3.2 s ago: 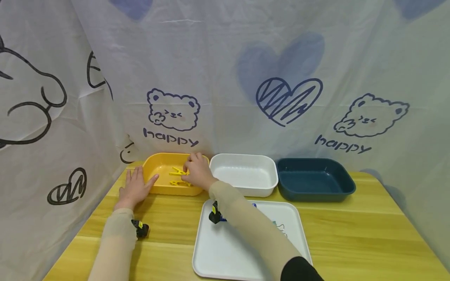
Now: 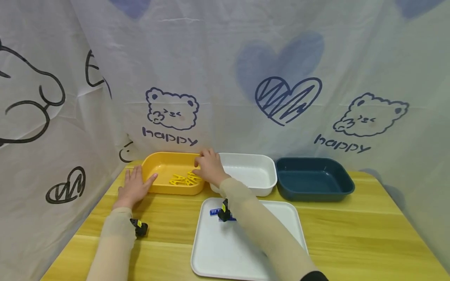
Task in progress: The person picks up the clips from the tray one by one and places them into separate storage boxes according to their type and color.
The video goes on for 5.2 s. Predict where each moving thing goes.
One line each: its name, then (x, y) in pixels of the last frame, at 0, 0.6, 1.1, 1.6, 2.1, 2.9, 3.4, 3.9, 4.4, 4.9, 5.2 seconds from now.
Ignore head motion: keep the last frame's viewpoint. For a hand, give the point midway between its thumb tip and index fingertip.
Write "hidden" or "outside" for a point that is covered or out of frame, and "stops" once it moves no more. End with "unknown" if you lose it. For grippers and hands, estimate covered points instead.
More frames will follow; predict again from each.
blue piano-key clip: (221, 211) (221, 211) (221, 211) (221, 211) (221, 211) (221, 211) (221, 211) (231, 206) (232, 206) (233, 204) (233, 198)
right hand: (195, 168) (210, 169) (226, 173) (239, 181) (249, 195) (250, 204) (249, 204) (249, 202) (249, 201) (250, 197) (251, 193)

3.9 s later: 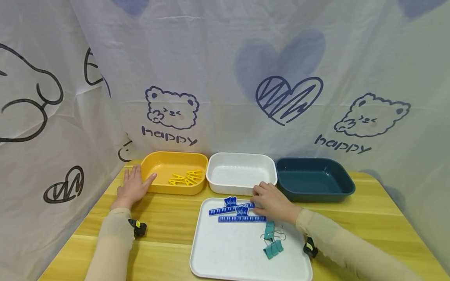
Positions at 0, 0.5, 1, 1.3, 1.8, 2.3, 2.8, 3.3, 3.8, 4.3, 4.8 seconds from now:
blue piano-key clip: (231, 208) (232, 208) (233, 204) (233, 199) (236, 184) (239, 171) (241, 167) (241, 168) (238, 169) (239, 171) (239, 173)
right hand: (248, 203) (248, 201) (250, 197) (251, 193) (253, 182) (256, 172) (256, 168) (254, 168) (252, 169) (252, 172) (253, 173)

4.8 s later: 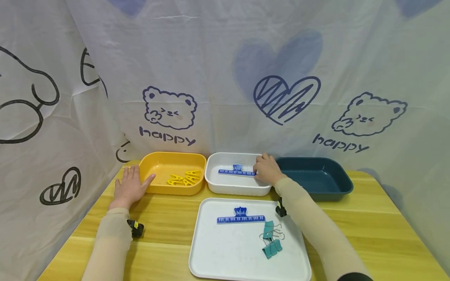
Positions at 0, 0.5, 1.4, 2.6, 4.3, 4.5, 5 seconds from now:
blue piano-key clip: (240, 219) (240, 219) (240, 219) (240, 219) (240, 200) (240, 194) (244, 181)
right hand: (251, 173) (249, 172) (252, 181) (255, 215) (254, 196) (254, 192) (257, 180)

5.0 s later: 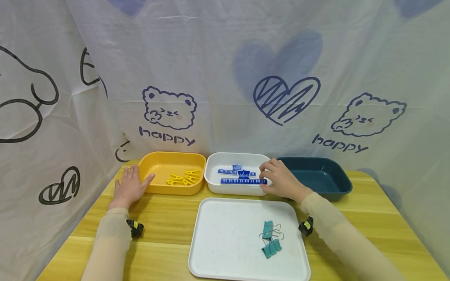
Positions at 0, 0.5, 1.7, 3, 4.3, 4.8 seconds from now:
right hand: (257, 181) (255, 178) (250, 179) (250, 182) (260, 183) (265, 203)

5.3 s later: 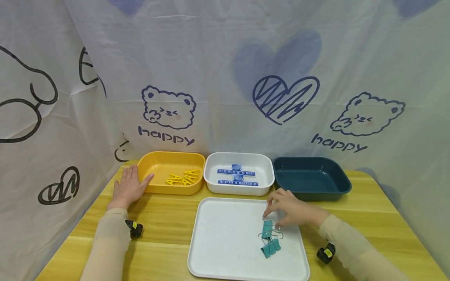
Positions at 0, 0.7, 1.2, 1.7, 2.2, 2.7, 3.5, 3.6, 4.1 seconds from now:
teal binder clip: (267, 229) (268, 229) (272, 224) (276, 213) (284, 198) (290, 183) (294, 177) (293, 178) (293, 183)
right hand: (265, 218) (267, 222) (271, 219) (275, 210) (283, 196) (290, 184) (293, 179) (293, 179) (292, 183)

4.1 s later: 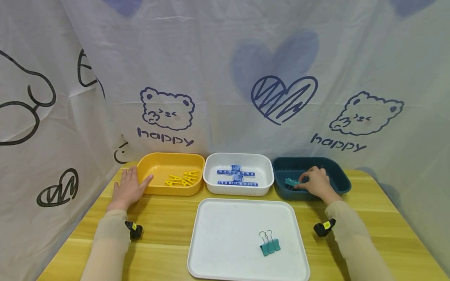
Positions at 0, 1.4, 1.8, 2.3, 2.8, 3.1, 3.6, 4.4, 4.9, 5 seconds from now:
right hand: (292, 183) (292, 183) (296, 181) (299, 185) (297, 196) (290, 206) (279, 227) (271, 241) stops

